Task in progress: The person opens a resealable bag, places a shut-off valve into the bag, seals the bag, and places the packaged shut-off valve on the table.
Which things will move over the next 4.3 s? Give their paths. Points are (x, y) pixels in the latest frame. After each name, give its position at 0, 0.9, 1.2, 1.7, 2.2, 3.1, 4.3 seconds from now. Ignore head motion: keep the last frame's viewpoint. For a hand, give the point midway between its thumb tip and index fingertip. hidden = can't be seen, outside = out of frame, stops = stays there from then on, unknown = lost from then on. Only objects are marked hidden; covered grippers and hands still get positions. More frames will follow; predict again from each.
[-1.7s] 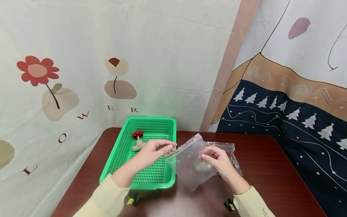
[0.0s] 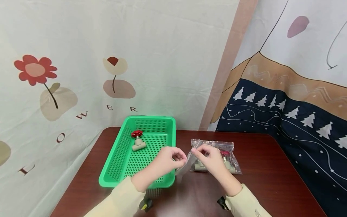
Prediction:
clear resealable plastic bag: (190, 163) (190, 161) (190, 161) (190, 161) (190, 160) (191, 159) (191, 155)
left hand: (181, 162) (182, 161) (179, 160) (177, 158) (181, 162) (177, 157) (172, 151)
right hand: (189, 153) (188, 155) (192, 157) (195, 157) (191, 154) (195, 157) (189, 159)

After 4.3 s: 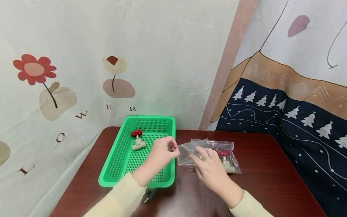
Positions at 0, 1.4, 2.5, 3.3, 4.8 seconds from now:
left hand: (172, 151) (174, 150) (177, 147) (171, 144) (178, 146)
right hand: (189, 158) (184, 165) (187, 167) (186, 166) (200, 147)

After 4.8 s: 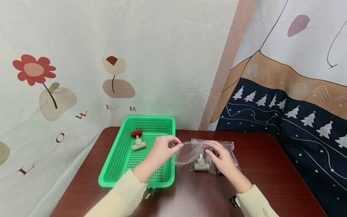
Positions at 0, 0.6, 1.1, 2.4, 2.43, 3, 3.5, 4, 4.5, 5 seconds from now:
clear resealable plastic bag: (189, 153) (191, 156) (193, 160) (199, 159) stops
beige shut-off valve with red handwheel: (138, 140) (138, 140) (138, 140) (139, 140) (139, 140) (139, 140) (139, 142) (142, 143) (142, 139) (144, 134)
left hand: (178, 146) (180, 150) (177, 149) (134, 141) (134, 141) (135, 144) (135, 145) (136, 143) (141, 140) (138, 133)
right hand: (200, 147) (202, 151) (204, 152) (212, 152) stops

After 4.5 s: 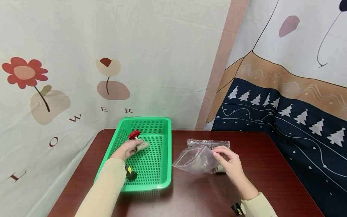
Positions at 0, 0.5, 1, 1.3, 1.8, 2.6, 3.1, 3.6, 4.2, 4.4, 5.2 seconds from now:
clear resealable plastic bag: (196, 160) (196, 160) (196, 160) (196, 159) (196, 159) (194, 158) (193, 164) stops
beige shut-off valve with red handwheel: (138, 141) (140, 136) (142, 133) (143, 131) (148, 130) (168, 136) (173, 142) (177, 146) (176, 144) (177, 145) (177, 150)
left hand: (137, 141) (134, 134) (136, 132) (137, 131) (142, 129) (161, 134) (168, 142) (173, 147) (172, 144) stops
right hand: (209, 153) (209, 153) (209, 153) (209, 153) (208, 153) (204, 153) (204, 154) (202, 154) (200, 153) stops

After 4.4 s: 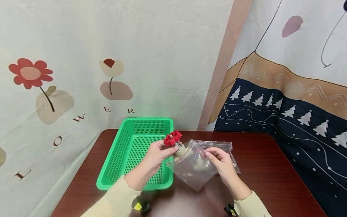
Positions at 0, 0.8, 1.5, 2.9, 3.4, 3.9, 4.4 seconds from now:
beige shut-off valve with red handwheel: (178, 145) (178, 150) (181, 151) (180, 153) (181, 154) (182, 156) (185, 158)
left hand: (173, 146) (172, 145) (173, 147) (174, 146) (176, 149) (176, 150) (179, 153)
right hand: (201, 153) (200, 154) (200, 155) (198, 157) (198, 155) (198, 155) (194, 156)

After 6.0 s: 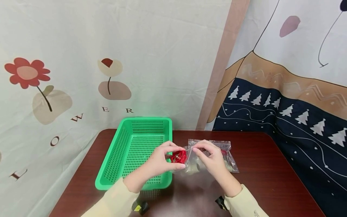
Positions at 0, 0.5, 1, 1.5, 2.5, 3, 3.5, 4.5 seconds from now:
beige shut-off valve with red handwheel: (185, 161) (187, 162) (189, 165) (190, 167) stops
left hand: (181, 158) (183, 159) (183, 160) (181, 163) (182, 160) (183, 162) (184, 162) (187, 163)

